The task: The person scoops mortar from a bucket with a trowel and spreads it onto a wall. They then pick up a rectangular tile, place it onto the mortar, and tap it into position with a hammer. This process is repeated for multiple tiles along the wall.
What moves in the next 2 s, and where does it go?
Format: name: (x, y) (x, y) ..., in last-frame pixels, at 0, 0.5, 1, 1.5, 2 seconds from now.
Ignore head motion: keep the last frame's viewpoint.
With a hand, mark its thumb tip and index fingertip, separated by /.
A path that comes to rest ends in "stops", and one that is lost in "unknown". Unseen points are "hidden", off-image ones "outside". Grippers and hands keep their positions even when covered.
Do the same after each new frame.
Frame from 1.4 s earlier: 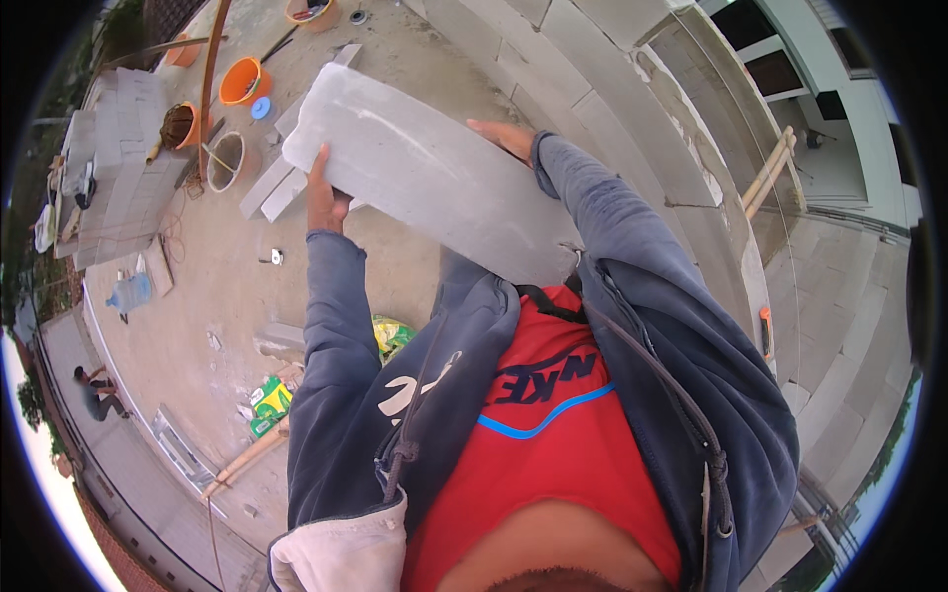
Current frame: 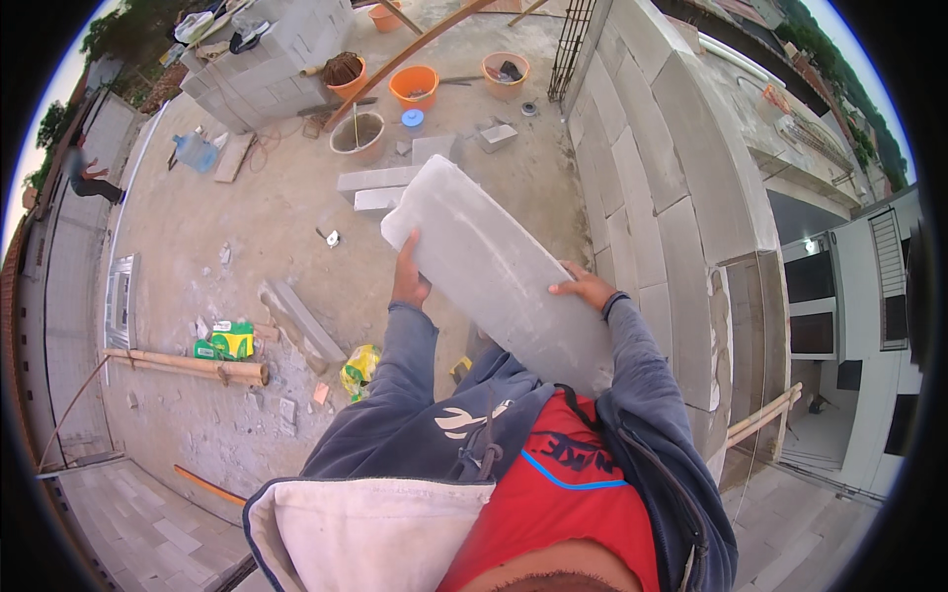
large light-gray rectangular concrete block: (501, 274) (470, 265) (508, 286) (637, 217) (629, 261)
left hand: (415, 231)/(428, 223) (371, 246)/(389, 231) (370, 233)/(390, 211) (453, 83)/(513, 67) (629, 158)/(655, 169)
right hand: (551, 291)/(558, 265) (537, 313)/(556, 254) (549, 339)/(570, 274) (645, 365)/(692, 292) (678, 368)/(683, 317)

